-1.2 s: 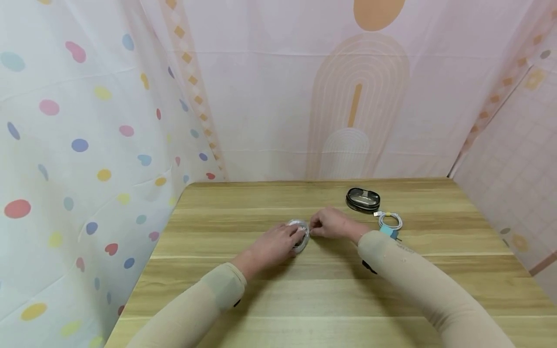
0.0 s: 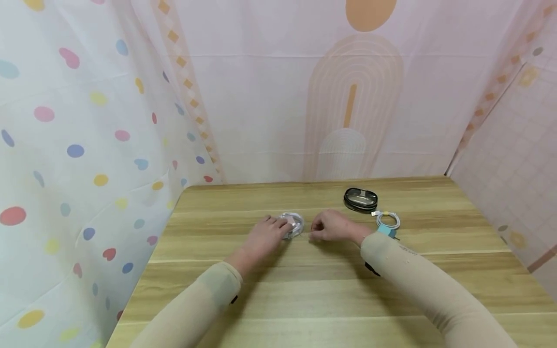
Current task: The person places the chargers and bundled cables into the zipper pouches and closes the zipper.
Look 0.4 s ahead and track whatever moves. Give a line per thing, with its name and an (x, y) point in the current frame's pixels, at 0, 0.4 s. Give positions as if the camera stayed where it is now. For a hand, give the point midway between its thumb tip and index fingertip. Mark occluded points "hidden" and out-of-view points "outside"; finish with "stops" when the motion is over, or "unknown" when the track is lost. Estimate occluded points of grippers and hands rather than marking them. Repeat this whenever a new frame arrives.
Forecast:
white zipper pouch with clear window: (291, 225) (280, 219)
left hand: (275, 231) (264, 224)

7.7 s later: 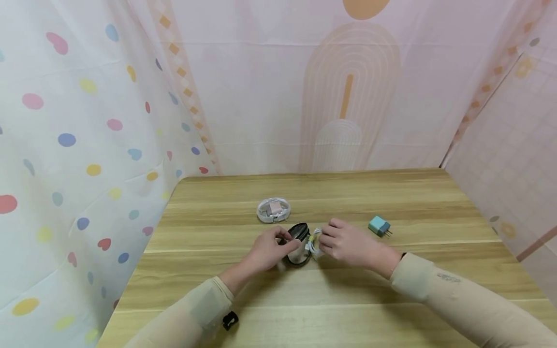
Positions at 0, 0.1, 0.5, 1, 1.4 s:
coiled white cable: (316, 243) (311, 245) (302, 253) (301, 252) (301, 247)
right hand: (308, 244) (303, 247) (295, 249) (295, 255) (305, 250)

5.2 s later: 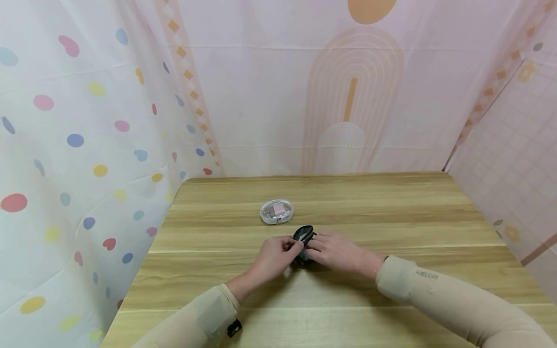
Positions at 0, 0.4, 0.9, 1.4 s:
right hand: (295, 251) (300, 254) (302, 261) (293, 226)

